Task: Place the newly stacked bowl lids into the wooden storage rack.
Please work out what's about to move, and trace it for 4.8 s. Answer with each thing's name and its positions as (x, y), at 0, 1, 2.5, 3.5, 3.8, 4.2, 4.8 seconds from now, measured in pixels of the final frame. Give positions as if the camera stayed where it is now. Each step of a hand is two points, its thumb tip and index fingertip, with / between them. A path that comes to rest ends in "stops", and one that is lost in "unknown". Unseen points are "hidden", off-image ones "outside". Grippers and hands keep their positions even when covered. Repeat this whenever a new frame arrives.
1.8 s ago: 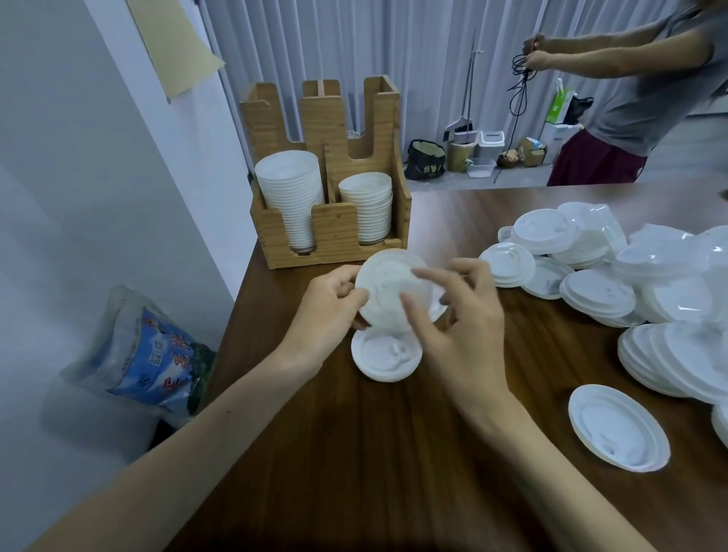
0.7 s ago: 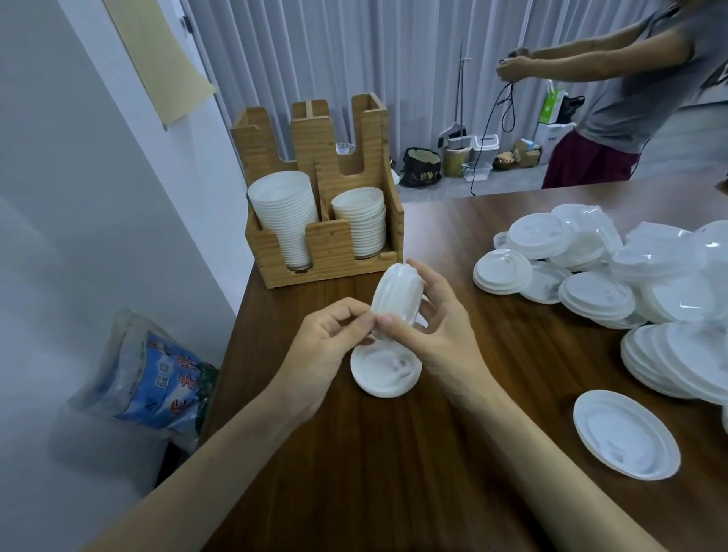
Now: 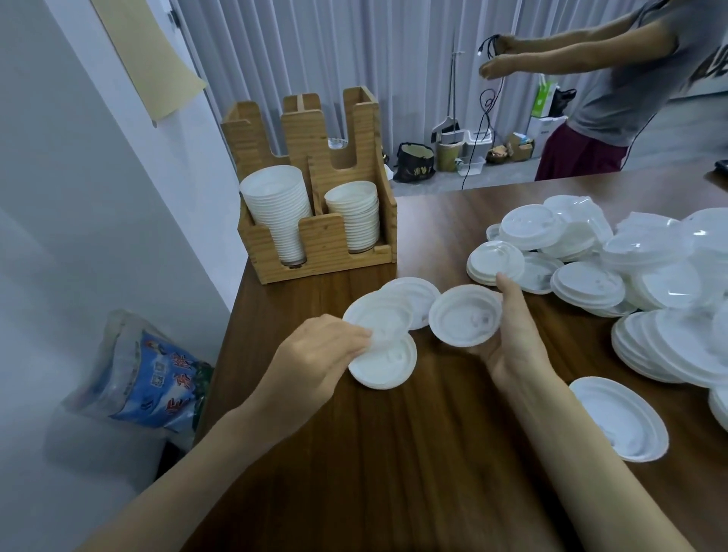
white plastic lid: (377, 320) (371, 345) (380, 350) (377, 339) (377, 333) (364, 280) (355, 180)
white plastic lid: (383, 362) (383, 362) (383, 359) (374, 347) (374, 339) (361, 283) (352, 177)
white plastic lid: (465, 315) (449, 355) stops
left hand: (360, 347)/(370, 337) (383, 374)/(385, 374) (395, 391)/(394, 364) (375, 336)/(372, 320) (374, 329)/(367, 312) (361, 267)/(363, 247) (350, 210)/(357, 190)
right hand: (492, 272)/(465, 286) (454, 316)/(453, 310) (403, 329)/(410, 335) (392, 316)/(396, 309) (389, 315)/(394, 301) (377, 275)/(374, 259) (374, 179)/(368, 190)

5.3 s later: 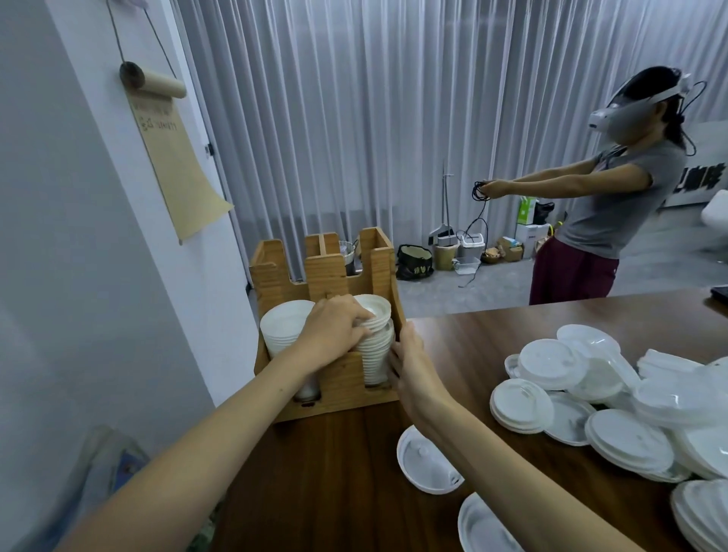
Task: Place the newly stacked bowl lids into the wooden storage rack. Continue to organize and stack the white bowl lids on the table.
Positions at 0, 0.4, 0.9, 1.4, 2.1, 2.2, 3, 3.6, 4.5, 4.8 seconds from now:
white plastic lid: (430, 460) (430, 460) (430, 460) (430, 460) (430, 460) (430, 460) (430, 460) (425, 466) (403, 470) (403, 470)
small stack of white lids: (521, 406) (521, 406) (521, 406) (521, 406) (521, 406) (521, 406) (521, 406) (498, 415) (504, 444) (504, 444)
white plastic lid: hidden hidden hidden hidden hidden hidden hidden hidden (474, 462) (481, 496)
left hand: (372, 325)/(375, 308) (376, 340)/(378, 319) (381, 331)/(380, 340) (385, 325)/(380, 341) (331, 306)/(354, 303) (334, 311)/(354, 310) (417, 413)/(425, 407) (432, 467)/(436, 441) (448, 450)/(447, 426) (447, 478)/(459, 466)
right hand: (400, 318)/(395, 318) (409, 321)/(400, 319) (409, 322)/(387, 324) (403, 314)/(377, 328) (410, 320)/(386, 325) (406, 320)/(379, 325) (441, 406)/(441, 415) (485, 430)/(498, 384) (508, 464)/(502, 474) (532, 522)/(522, 496)

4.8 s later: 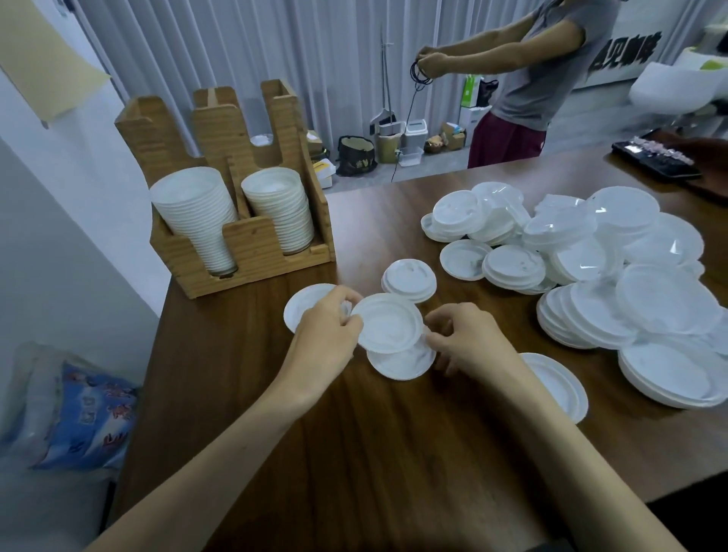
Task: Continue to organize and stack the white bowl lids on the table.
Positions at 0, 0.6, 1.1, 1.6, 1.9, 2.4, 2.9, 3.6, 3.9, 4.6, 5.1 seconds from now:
white plastic lid: (402, 359) (402, 359) (402, 359) (408, 341) (408, 345) (383, 325) (397, 327) hidden hidden hidden hidden
white plastic lid: (557, 386) (557, 386) (557, 386) (543, 392) (509, 384) (406, 349) (406, 349) (400, 338) (397, 339) stops
white plastic lid: (387, 322) (391, 336) (397, 345) (410, 340) (413, 345) (382, 324) (399, 324) (400, 332) (396, 333) stops
left hand: (356, 312)/(367, 300) (361, 332)/(361, 302) (387, 323)/(390, 308) (441, 366)/(430, 321) (410, 338)/(417, 307) (364, 346)/(372, 324) (393, 357)/(408, 334) (413, 357)/(410, 353) (404, 375)/(410, 350) (395, 365)/(392, 340) (401, 357)/(389, 337)
right hand: (428, 334)/(422, 319) (427, 353)/(418, 320) (427, 344)/(414, 344) (519, 362)/(496, 355) (496, 341)/(483, 346) (398, 274)/(389, 275) (428, 324)/(420, 311) (426, 312)/(416, 324) (418, 332)/(410, 332) (421, 344)/(405, 325) (415, 275)/(428, 262)

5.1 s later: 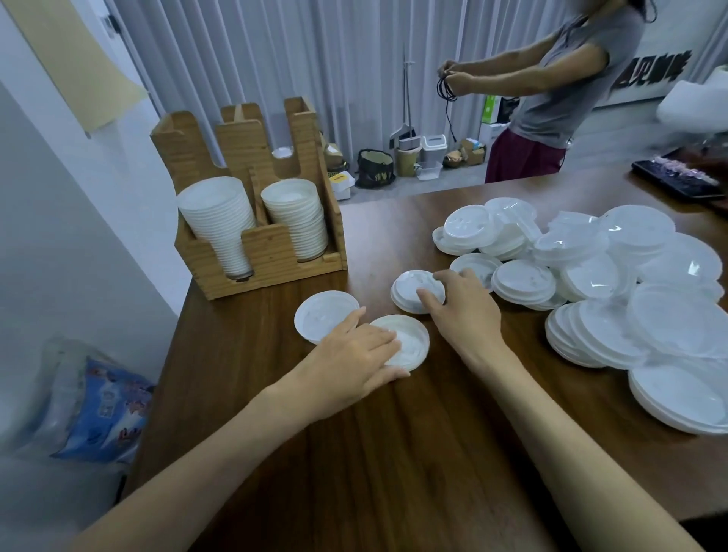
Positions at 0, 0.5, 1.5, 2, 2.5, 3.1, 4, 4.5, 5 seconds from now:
small stack of white lids: (416, 291) (413, 272) (401, 335) (396, 341) (393, 340) (417, 340) (417, 340) hidden hidden
small stack of white lids: (523, 281) (523, 281) (523, 281) (523, 281) (523, 281) (517, 279) (430, 301) (406, 323) (408, 330)
left hand: (404, 365)/(395, 346) (368, 303)/(377, 291) (402, 358)/(415, 345) (397, 357)/(408, 353) (398, 375)/(405, 356) (415, 370)/(423, 345) (404, 328)/(428, 297) (392, 344)/(402, 332) (390, 347)/(407, 339)
right hand: (423, 285)/(437, 273) (390, 284)/(426, 226) (423, 327)/(413, 333) (427, 332)/(414, 338) (420, 327)/(414, 341) (499, 289)/(516, 276) (448, 263)/(434, 286) (428, 318)/(427, 310) (440, 312)/(423, 312)

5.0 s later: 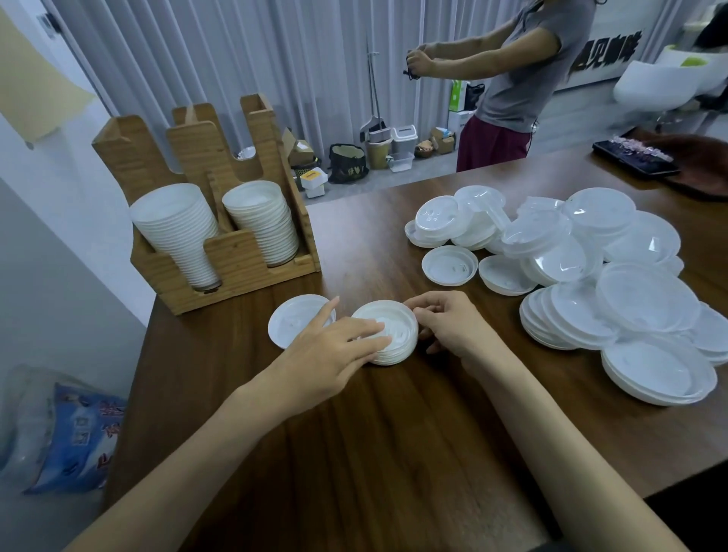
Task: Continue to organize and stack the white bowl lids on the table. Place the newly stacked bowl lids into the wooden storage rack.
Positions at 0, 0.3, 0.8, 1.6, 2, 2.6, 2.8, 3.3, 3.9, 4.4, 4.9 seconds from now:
small stack of white lids: (384, 329) (385, 330) (376, 290) (268, 233) (249, 176) (252, 175) (254, 181) (258, 182) (247, 186) stops
left hand: (367, 349)/(384, 338) (377, 361)/(388, 339) (371, 310)/(359, 269) (251, 221)/(238, 205) (248, 215)/(256, 188) (252, 181)/(258, 179) (255, 184)/(261, 180) (260, 183)/(267, 179) (422, 225)/(429, 211) (666, 322)/(662, 291) (520, 309)/(519, 298)
right hand: (417, 308)/(399, 309) (401, 307)/(399, 321) (383, 290)/(394, 268) (274, 229)/(277, 207) (258, 169)/(258, 173) (282, 225)/(272, 176) (274, 236)/(280, 177) (271, 233)/(282, 177) (455, 227)/(437, 209) (705, 278)/(704, 282) (537, 286)/(558, 273)

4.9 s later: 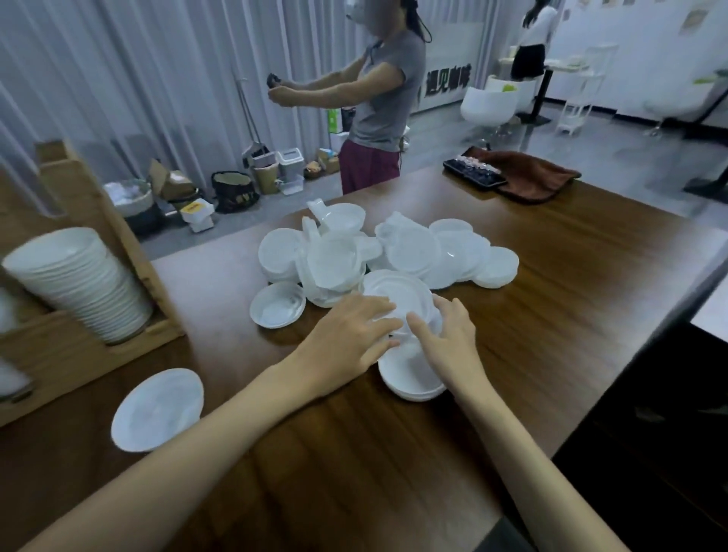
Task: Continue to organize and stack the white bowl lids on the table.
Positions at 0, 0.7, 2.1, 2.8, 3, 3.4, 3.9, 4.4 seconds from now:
white plastic lid: (157, 410) (157, 410) (153, 410) (154, 410) (155, 411) (127, 416) (117, 419) (117, 419)
white plastic lid: (278, 304) (278, 304) (278, 304) (278, 304) (241, 320) (167, 411) (178, 407) (178, 407)
white plastic lid: hidden hidden (322, 343) (322, 343) (322, 343) (322, 343) (296, 343) (100, 419)
left hand: (394, 338)/(394, 325) (346, 335)/(349, 334) (157, 445)/(176, 420) (166, 446)/(180, 422) (168, 447)/(182, 424) (153, 438)/(162, 423) (176, 441)/(187, 410) (126, 430)/(137, 383)
right hand: (407, 310)/(425, 292) (357, 271)/(356, 267) (120, 467)/(155, 331) (221, 377)/(209, 332) (220, 363)/(227, 324) (205, 382)/(202, 359) (262, 379)/(275, 300) (125, 347)/(104, 348)

